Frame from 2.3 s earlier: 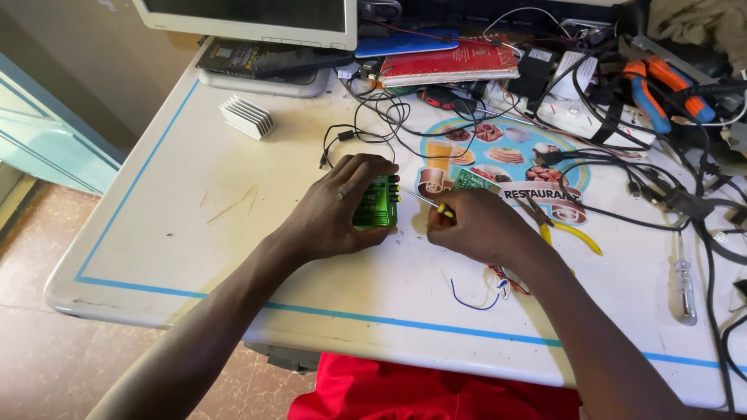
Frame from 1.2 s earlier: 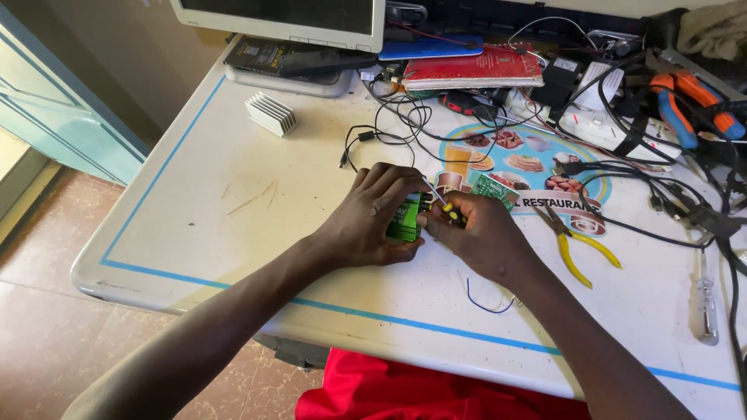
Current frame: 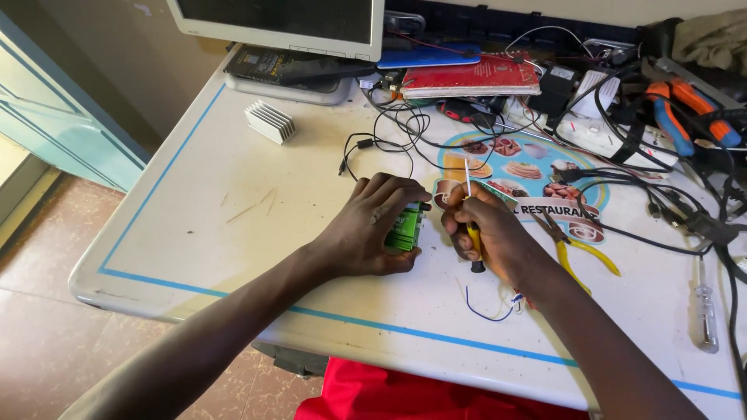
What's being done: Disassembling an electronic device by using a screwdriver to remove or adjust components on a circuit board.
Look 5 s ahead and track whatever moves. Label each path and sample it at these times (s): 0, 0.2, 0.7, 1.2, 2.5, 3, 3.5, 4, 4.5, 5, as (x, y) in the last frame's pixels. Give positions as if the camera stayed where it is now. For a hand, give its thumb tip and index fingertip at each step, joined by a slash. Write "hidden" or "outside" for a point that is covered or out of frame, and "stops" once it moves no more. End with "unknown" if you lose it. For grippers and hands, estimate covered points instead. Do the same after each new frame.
green metal amplifier case: (404, 226) (405, 227) (398, 223) (385, 219) (369, 213) stops
yellow and black screwdriver: (473, 231) (456, 226) (458, 202) (500, 207) (490, 209) (487, 212) (495, 208) (498, 205) stops
left hand: (419, 255)/(426, 199) (419, 255)/(426, 199) (410, 252)/(420, 195) (399, 247)/(408, 191) (435, 254)/(431, 238) (432, 248)/(427, 233) (432, 250)/(424, 235) (432, 250)/(428, 233) (433, 243)/(425, 232) (434, 225)/(426, 217)
right hand: (454, 214)/(449, 201) (435, 211)/(426, 210) (446, 210)/(438, 220) (474, 213)/(463, 208) (460, 223)/(468, 225) (462, 227)/(468, 230) (469, 215)/(473, 224) stops

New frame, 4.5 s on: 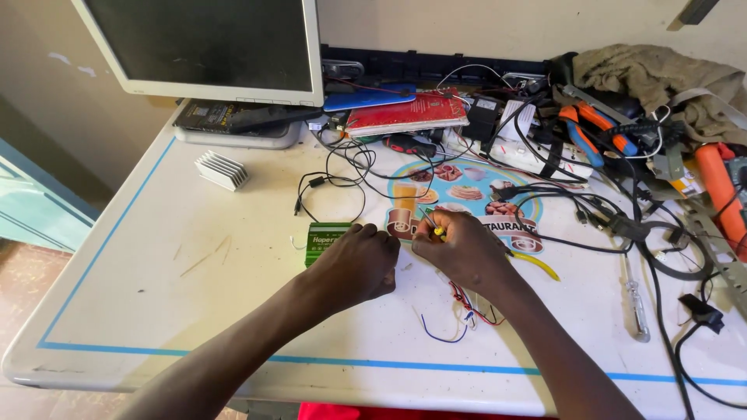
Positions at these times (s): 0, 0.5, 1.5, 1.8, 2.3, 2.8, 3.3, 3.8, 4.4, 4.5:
yellow and black screwdriver: (439, 231) (436, 229) (224, 217) (229, 210) (222, 208) (225, 207) (243, 178) (279, 202) (387, 229) (405, 235)
small black knob: hidden hidden hidden hidden hidden (218, 257) (218, 283) (226, 263) (217, 262) (216, 261)
left hand: (389, 273)/(381, 262) (384, 256)/(377, 249) (223, 255)/(211, 246) (212, 246)/(212, 240) (190, 241)/(194, 228) (197, 249)/(194, 220) (221, 286)/(204, 241) (225, 262)/(209, 230) (266, 263)/(241, 226) (317, 287)/(304, 227)
right hand: (413, 242)/(422, 251) (413, 242)/(422, 251) (205, 238)/(238, 237) (212, 223)/(235, 229) (222, 224)/(217, 234) (229, 221)/(213, 227) (219, 184)/(213, 176) (259, 208)/(249, 201) (397, 245)/(375, 227) (408, 248)/(392, 231)

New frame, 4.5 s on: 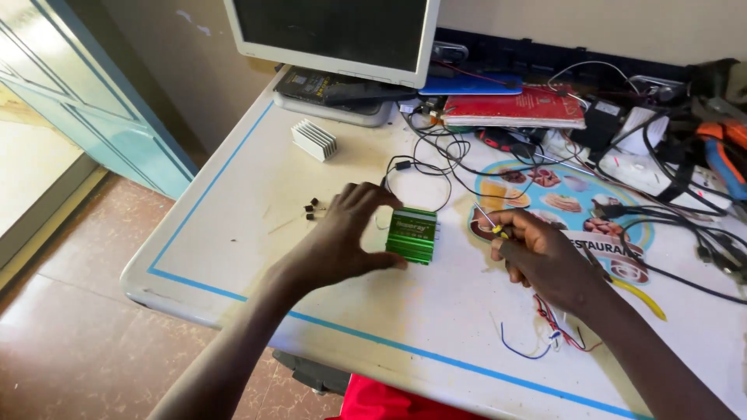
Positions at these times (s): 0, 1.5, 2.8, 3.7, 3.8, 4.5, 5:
green metal amplifier case: (412, 234) (472, 257) (460, 261) (480, 256) (486, 254) (474, 243) (470, 241)
yellow and black screwdriver: (500, 232) (531, 242) (505, 250) (533, 242) (536, 239) (543, 232) (562, 223)
green slotted end plate: hidden (508, 255) (332, 217) (334, 224) stops
green circuit board with control shafts: hidden hidden hidden (498, 257) (503, 255) (507, 245) (516, 240)
left hand: (408, 266)/(401, 205) (481, 299)/(502, 197) (331, 221)/(329, 207) (487, 297)/(500, 229) (492, 295)/(507, 223) (482, 276)/(496, 210) (472, 275)/(484, 209)
right hand: (502, 246)/(485, 225) (508, 288)/(515, 233) (481, 268)/(481, 218) (522, 261)/(515, 249) (518, 260)/(515, 246) (530, 248)/(531, 261) (546, 243)/(547, 247)

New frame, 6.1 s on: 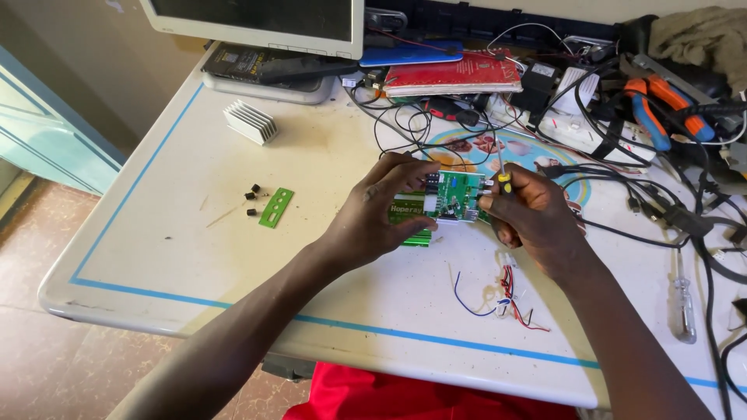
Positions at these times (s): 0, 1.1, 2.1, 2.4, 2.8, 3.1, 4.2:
yellow and black screwdriver: (505, 184) (505, 183) (509, 182) (510, 181) (505, 183) (501, 189) (633, 195)
green circuit board with control shafts: (455, 196) (452, 193) (453, 193) (453, 193) (457, 198) (453, 208) (529, 275)
bundle of red, blue and white wires: (508, 295) (508, 295) (508, 295) (508, 295) (508, 295) (508, 295) (604, 229)
left hand: (434, 223)/(434, 165) (429, 218)/(431, 160) (432, 221)/(433, 164) (432, 225)/(432, 168) (436, 230)/(436, 168) (442, 239)/(447, 178) (506, 309)/(514, 268)
right hand: (484, 203)/(491, 201) (484, 198)/(486, 198) (484, 195)/(488, 193) (485, 192)/(488, 191) (485, 198)/(482, 183) (483, 208)/(476, 192) (600, 202)/(604, 198)

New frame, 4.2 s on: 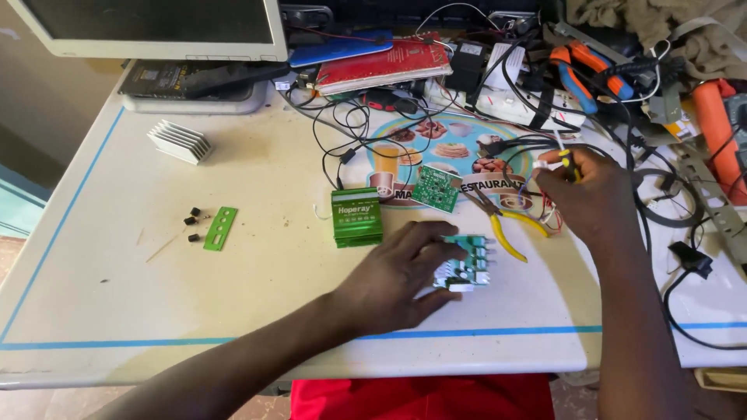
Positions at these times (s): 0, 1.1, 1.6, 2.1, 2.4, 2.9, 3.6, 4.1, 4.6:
green metal amplifier case: (357, 217) (357, 217) (357, 217) (357, 217) (357, 217) (356, 218) (370, 209) (361, 187) (358, 187)
yellow and black screwdriver: (567, 161) (585, 156) (500, 200) (497, 219) (498, 220) (524, 177) (418, 186) (424, 180) (429, 173)
green circuit board with control shafts: (465, 261) (599, 281) (569, 283) stops
flat square green circuit board: (437, 188) (437, 188) (447, 193) (520, 155) (529, 167) (527, 168) stops
bundle of red, blue and white wires: (545, 198) (560, 192) (498, 239) (496, 264) (497, 266) (503, 218) (513, 221) stops
left hand: (460, 294)/(461, 253) (569, 303)/(566, 267) (441, 212)/(453, 168) (525, 171)/(516, 132) (529, 179)/(530, 140) (358, 239)/(364, 176) (366, 241)/(371, 174) (350, 173)/(353, 166) (339, 165)/(356, 178)
right hand: (539, 172)/(543, 168) (556, 171)/(557, 154) (485, 226)/(478, 209) (476, 244)/(479, 227) (478, 254)/(479, 238) (497, 193)/(504, 168) (392, 196)/(394, 163) (400, 173)/(386, 170) (401, 175)/(394, 173)

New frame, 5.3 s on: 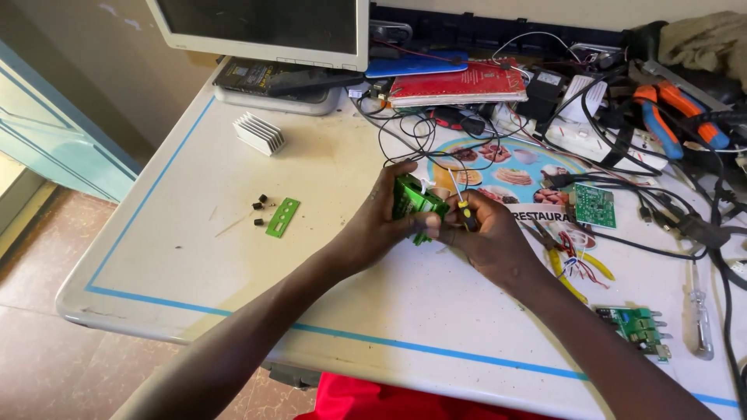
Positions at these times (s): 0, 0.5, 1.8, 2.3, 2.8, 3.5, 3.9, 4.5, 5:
green metal amplifier case: (418, 208) (393, 212) (387, 207) (399, 210) (401, 211) (402, 212) (403, 211) (400, 214) (399, 218)
yellow and black screwdriver: (465, 211) (469, 202) (480, 194) (481, 192) (492, 198) (493, 198) (503, 190) (461, 227) (452, 227)
left hand: (436, 221)/(414, 170) (412, 248)/(422, 177) (402, 235)/(417, 178) (415, 241)/(424, 179) (414, 244)/(425, 182) stops
right hand: (427, 232)/(441, 214) (471, 222)/(464, 186) (486, 192)/(494, 173) (479, 202)/(478, 176) (481, 213)/(498, 181) (479, 213)/(507, 181) (489, 194)/(517, 162) (432, 234)/(436, 232) (431, 247)/(441, 246)

